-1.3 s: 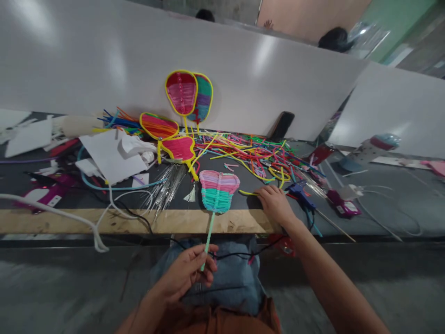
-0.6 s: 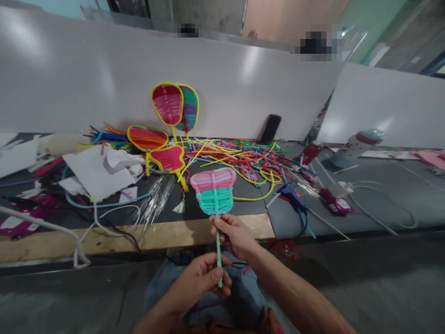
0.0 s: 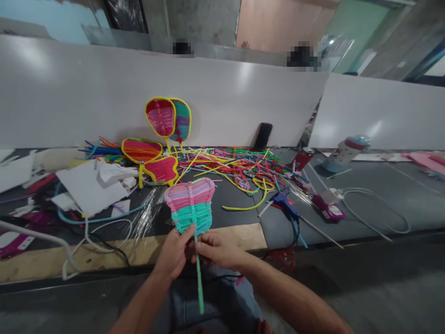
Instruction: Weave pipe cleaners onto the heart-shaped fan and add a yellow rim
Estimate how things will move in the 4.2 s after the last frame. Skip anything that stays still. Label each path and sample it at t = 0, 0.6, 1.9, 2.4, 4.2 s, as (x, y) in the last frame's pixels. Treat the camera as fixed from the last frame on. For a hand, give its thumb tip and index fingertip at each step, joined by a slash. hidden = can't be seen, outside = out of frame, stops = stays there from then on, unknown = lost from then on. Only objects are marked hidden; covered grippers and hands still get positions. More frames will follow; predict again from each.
pink and teal heart-shaped fan: (192, 209) (179, 207) (182, 207) stops
pale yellow pipe cleaner: hidden hidden (234, 145) hidden (255, 157)
left hand: (199, 224)/(199, 229) (182, 222)/(184, 221) stops
right hand: (196, 244)/(196, 257) (216, 160)/(212, 161) (234, 149)/(234, 149) (232, 162)/(231, 163) unknown

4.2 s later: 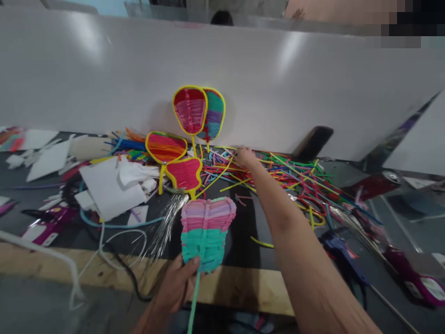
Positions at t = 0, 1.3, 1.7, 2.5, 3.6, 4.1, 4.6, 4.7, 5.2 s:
pink and teal heart-shaped fan: (205, 234) (215, 230) (234, 239) (236, 245) (221, 239) (219, 246) (212, 241) (217, 244) (224, 248)
yellow pipe cleaner: hidden (249, 280) outside (249, 299) (247, 293) outside outside outside (250, 302)
left hand: (200, 257)/(203, 247) (230, 268)/(224, 253) (246, 286)/(239, 271) (250, 304)/(245, 274) (249, 292)/(240, 270) (252, 304)/(241, 282) (243, 287)/(234, 276) (244, 294)/(234, 276) (249, 307)/(245, 282)

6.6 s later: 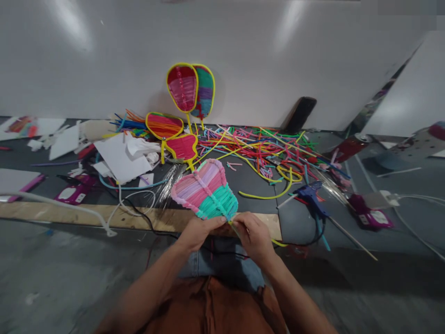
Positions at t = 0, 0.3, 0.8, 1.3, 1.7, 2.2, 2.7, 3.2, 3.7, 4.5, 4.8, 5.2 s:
pink and teal heart-shaped fan: (208, 193) (208, 192) (211, 193) (208, 192) (206, 193) (203, 241) (220, 235) (217, 236) (214, 239) (223, 257) (221, 253) (212, 248)
yellow pipe cleaner: (276, 243) (230, 222) (232, 224) (232, 223) (232, 218) (255, 259) (277, 257) (271, 260) (298, 220) (290, 203) (288, 203) (280, 211)
left hand: (226, 218)/(225, 213) (227, 220)/(227, 214) (231, 222)/(231, 214) (230, 222)/(230, 215) (229, 219)/(228, 217) (205, 193)/(213, 193) (231, 220)/(241, 208) (229, 214)/(232, 210) (225, 217)/(229, 221) (230, 242)/(236, 238) (231, 235)/(237, 232) (224, 227)/(232, 225)
right hand: (236, 223)/(232, 225) (235, 221)/(234, 225) (235, 223)/(233, 226) (235, 217)/(233, 219) (231, 222)/(229, 217) (250, 221)/(245, 224) (241, 215)/(235, 213) (240, 215)/(233, 215) (234, 221)/(234, 219) (240, 237)/(244, 243) (241, 232)/(245, 239) (241, 241)/(247, 249)

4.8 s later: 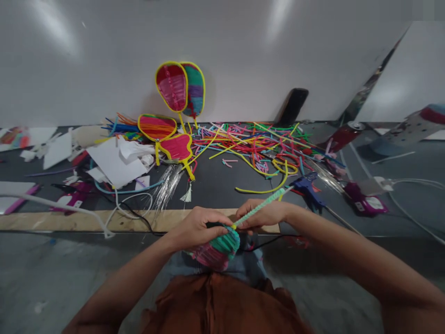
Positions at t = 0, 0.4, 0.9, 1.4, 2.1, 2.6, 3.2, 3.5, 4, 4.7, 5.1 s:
pink and teal heart-shaped fan: (218, 250) (210, 245) (209, 251) (208, 260) (218, 269) (208, 257) (175, 222) (178, 203) (208, 204) (208, 208) (204, 206)
yellow pipe cleaner: (282, 196) (275, 204) (291, 225) (285, 236) (303, 209) (232, 226) (235, 221) (243, 243) (263, 298) (271, 297) (275, 242)
left hand: (228, 231)/(234, 228) (221, 224)/(229, 221) (221, 230)/(228, 225) (223, 237)/(227, 240) (231, 251)/(236, 252) (223, 224)/(225, 227) (230, 227)/(225, 232) (239, 224)/(232, 224) (222, 238)/(228, 234) (226, 238)/(223, 230) (224, 229)/(221, 226)
right hand: (237, 228)/(242, 234) (238, 236)/(245, 244) (237, 234)/(240, 240) (235, 246)/(233, 250) (244, 234)/(246, 238) (237, 232)/(239, 238) (236, 219)/(244, 225) (243, 217)/(242, 221) (233, 234)/(236, 243) (228, 245)/(223, 247) (232, 237)/(229, 240)

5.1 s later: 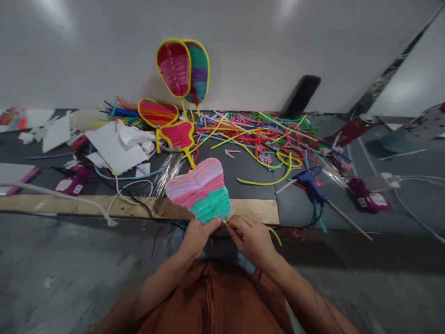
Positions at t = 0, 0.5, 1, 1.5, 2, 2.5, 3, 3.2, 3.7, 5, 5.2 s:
pink and teal heart-shaped fan: (204, 195) (205, 192) (202, 190) (202, 185) (203, 186) (205, 187) (197, 186) (196, 186) (202, 185) (195, 183) (201, 181)
yellow pipe cleaner: (274, 233) (227, 223) (225, 221) (270, 223) (233, 214) (237, 254) (234, 210) (230, 217) (248, 256) (223, 216) (238, 265)
left hand: (223, 218)/(221, 215) (225, 218)/(224, 210) (220, 216)/(219, 208) (223, 208)/(221, 208) (224, 211)/(222, 207) (224, 216)/(222, 218) (233, 226)/(230, 208) (220, 206)/(216, 196) (223, 213)/(219, 205) (218, 210)/(213, 207) (220, 213)/(216, 208)
right hand: (231, 227)/(227, 229) (228, 222)/(227, 225) (227, 221)/(226, 223) (227, 219)/(223, 222) (226, 213)/(227, 215) (225, 217)/(222, 225) (234, 210)/(228, 208) (225, 216)/(223, 208) (229, 212)/(228, 221) (226, 216)/(224, 221) (223, 216)/(223, 223)

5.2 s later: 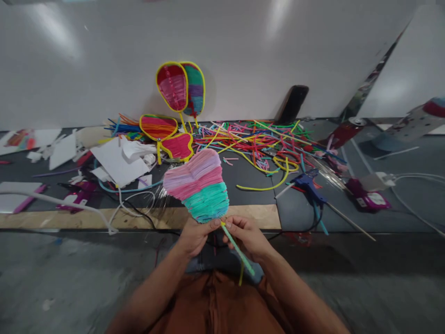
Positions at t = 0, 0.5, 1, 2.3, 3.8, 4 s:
pink and teal heart-shaped fan: (202, 189) (219, 174) (198, 190) (199, 189) (211, 185) (205, 184)
yellow pipe cleaner: (242, 272) (228, 213) (221, 221) (220, 224) (233, 257) (234, 267)
left hand: (221, 220)/(218, 215) (226, 222)/(222, 205) (218, 211)/(216, 211) (217, 218)/(217, 215) (220, 217)/(217, 212) (222, 219)/(219, 216)
right hand: (225, 223)/(225, 230) (233, 217)/(225, 217) (227, 224)/(222, 223) (223, 226)/(219, 225) (223, 219)/(218, 229) (222, 222)/(218, 231)

